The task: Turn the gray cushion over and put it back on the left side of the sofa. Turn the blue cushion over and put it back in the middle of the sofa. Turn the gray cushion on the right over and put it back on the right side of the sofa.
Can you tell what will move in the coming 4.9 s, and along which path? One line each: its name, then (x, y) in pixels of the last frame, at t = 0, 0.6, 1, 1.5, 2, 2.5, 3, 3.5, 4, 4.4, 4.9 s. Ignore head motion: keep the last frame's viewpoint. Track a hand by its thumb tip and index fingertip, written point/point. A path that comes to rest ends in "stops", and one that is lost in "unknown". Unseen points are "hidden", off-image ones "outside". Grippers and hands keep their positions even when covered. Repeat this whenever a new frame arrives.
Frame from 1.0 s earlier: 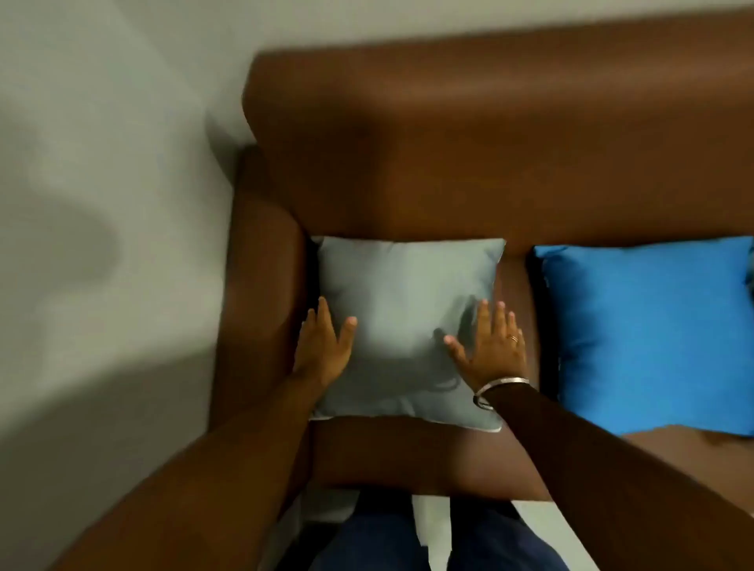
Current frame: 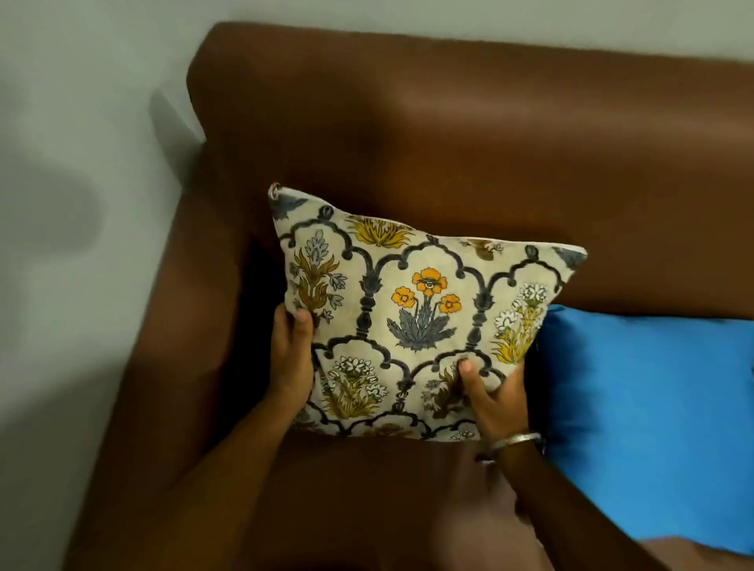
cream floral cushion with gray back: (412, 327) (406, 320) (395, 321) (640, 403) stops
blue cushion with fan-patterned front: (660, 424) (660, 424) (660, 424) (638, 420) outside (682, 356) (671, 354) (648, 349) stops
left hand: (306, 306)/(303, 288) (367, 332)/(384, 273) (331, 254)/(294, 200) (571, 414)/(537, 379) (639, 366)/(615, 347) (655, 390)/(606, 337) (642, 291)/(599, 242) outside outside outside outside
right hand: (459, 355)/(490, 326) (440, 329)/(445, 264) (503, 298)/(534, 254) (737, 420)/(735, 435) outside outside outside outside outside outside outside

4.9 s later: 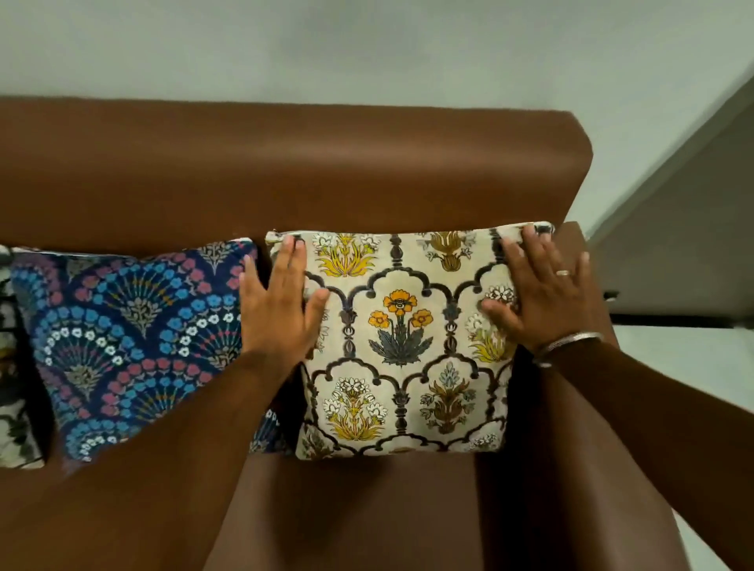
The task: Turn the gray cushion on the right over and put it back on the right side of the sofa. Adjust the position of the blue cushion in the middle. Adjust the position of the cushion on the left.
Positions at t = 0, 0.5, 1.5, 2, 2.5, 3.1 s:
cream floral cushion with gray back: (13, 389) (13, 389) (13, 389) (13, 389) outside outside
blue cushion with fan-patterned front: (139, 347) (139, 347) (162, 349) (150, 313) (145, 327) (145, 327)
cream floral cushion with gray back: (406, 341) (407, 337) (265, 355) (265, 355) hidden hidden
left hand: (322, 283)/(299, 240) (279, 361)/(336, 362) outside/(75, 344) (22, 363)/(118, 365) outside outside
right hand: (476, 302)/(499, 243) (489, 332)/(500, 292) (220, 336)/(251, 327) (144, 280)/(188, 243) outside/(6, 349) outside

